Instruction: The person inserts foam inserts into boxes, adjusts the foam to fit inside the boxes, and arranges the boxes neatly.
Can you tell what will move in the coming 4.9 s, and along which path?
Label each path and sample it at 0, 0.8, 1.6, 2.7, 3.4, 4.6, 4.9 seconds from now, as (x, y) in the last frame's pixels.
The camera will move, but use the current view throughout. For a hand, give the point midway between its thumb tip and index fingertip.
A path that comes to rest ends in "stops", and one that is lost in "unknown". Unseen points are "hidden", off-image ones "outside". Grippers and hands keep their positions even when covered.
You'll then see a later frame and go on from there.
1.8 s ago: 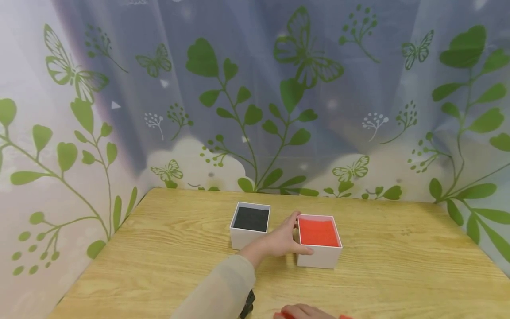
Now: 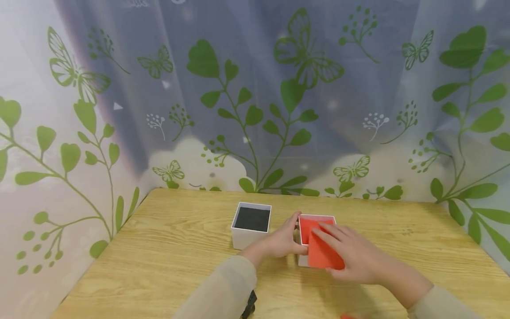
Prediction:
red foam insert: (325, 246) (316, 235) (316, 231) stops
right hand: (316, 243) (308, 233) (306, 229) (307, 244) (312, 243) (306, 246) (306, 242)

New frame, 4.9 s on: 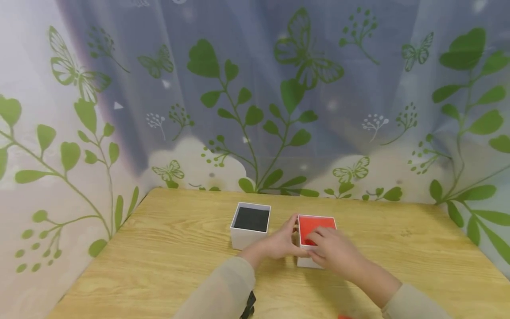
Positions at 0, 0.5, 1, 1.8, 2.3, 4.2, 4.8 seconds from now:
red foam insert: (344, 317) (344, 317) (344, 317) (344, 317) (344, 317) (339, 312) (351, 268)
right hand: (306, 242) (304, 236) (301, 233) (318, 245) (323, 246) (327, 317) (335, 263)

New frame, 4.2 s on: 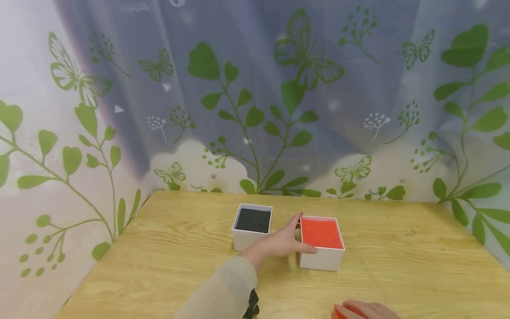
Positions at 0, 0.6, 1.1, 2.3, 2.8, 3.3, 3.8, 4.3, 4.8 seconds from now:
red foam insert: (343, 313) (353, 269) (339, 245) (319, 232) stops
right hand: (330, 318) (338, 264) (329, 239) (309, 229) (307, 235) (311, 246) (330, 248) (323, 238) (324, 238)

